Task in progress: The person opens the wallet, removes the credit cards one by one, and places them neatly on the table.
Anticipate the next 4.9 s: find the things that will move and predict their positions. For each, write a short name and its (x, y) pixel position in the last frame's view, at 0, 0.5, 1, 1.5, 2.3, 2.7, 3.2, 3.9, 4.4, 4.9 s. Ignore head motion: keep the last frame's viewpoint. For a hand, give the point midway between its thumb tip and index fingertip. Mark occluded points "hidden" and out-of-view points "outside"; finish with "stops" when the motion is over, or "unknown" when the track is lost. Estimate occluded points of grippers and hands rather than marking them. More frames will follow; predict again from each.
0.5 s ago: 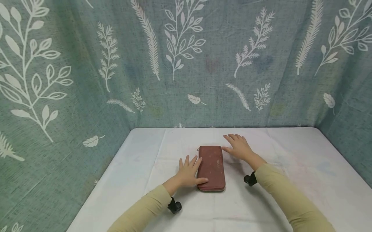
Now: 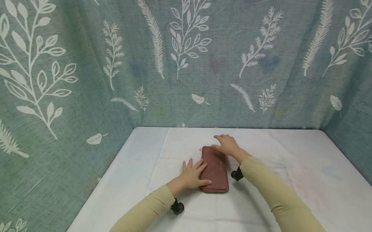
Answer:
right hand: (206, 141) (197, 145) (195, 149) (195, 150) (195, 146) (195, 144) (201, 144) (203, 145) (206, 143) (213, 145)

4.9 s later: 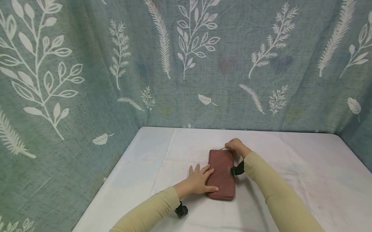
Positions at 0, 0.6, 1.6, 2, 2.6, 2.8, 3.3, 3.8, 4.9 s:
right hand: (219, 147) (216, 146) (217, 148) (227, 149) (232, 158) (233, 162) (233, 166) (233, 171) (236, 192)

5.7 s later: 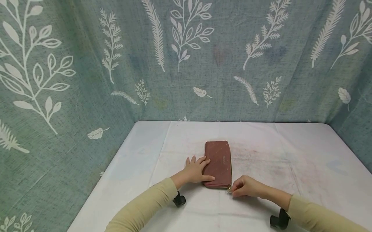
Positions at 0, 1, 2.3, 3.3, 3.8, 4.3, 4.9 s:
right hand: (224, 194) (219, 195) (220, 194) (215, 194) (220, 192) stops

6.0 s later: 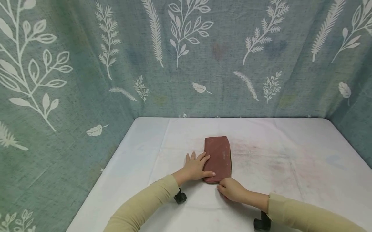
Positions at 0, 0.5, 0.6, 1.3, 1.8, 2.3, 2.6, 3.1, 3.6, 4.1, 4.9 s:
right hand: (212, 189) (195, 187) (195, 188) (194, 189) (207, 184) (224, 166) stops

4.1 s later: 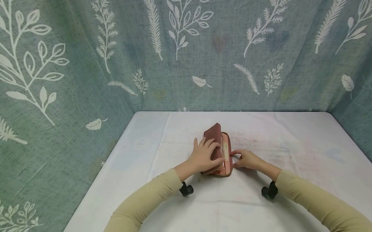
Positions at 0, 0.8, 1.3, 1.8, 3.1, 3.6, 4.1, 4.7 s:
reddish-brown zip wallet: (217, 152) (214, 151) (212, 150) (208, 149) (201, 149) stops
yellow card: hidden (221, 146) (221, 146) (221, 146) (221, 146) (221, 146) (217, 141) (217, 139)
left hand: (215, 152) (196, 145) (191, 146) (186, 148) (174, 155) stops
right hand: (224, 159) (223, 159) (223, 158) (220, 154) (214, 149) (213, 148) (212, 149) (209, 143)

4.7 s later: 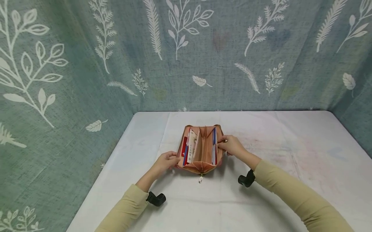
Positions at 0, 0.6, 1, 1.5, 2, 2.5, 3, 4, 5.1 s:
yellow card: (220, 141) (219, 141) (219, 141) (222, 142) (225, 143) (224, 143) (224, 143) (229, 139) (249, 140)
right hand: (210, 143) (210, 142) (210, 145) (214, 146) (222, 142) (222, 145) (221, 145) (230, 140) (249, 133)

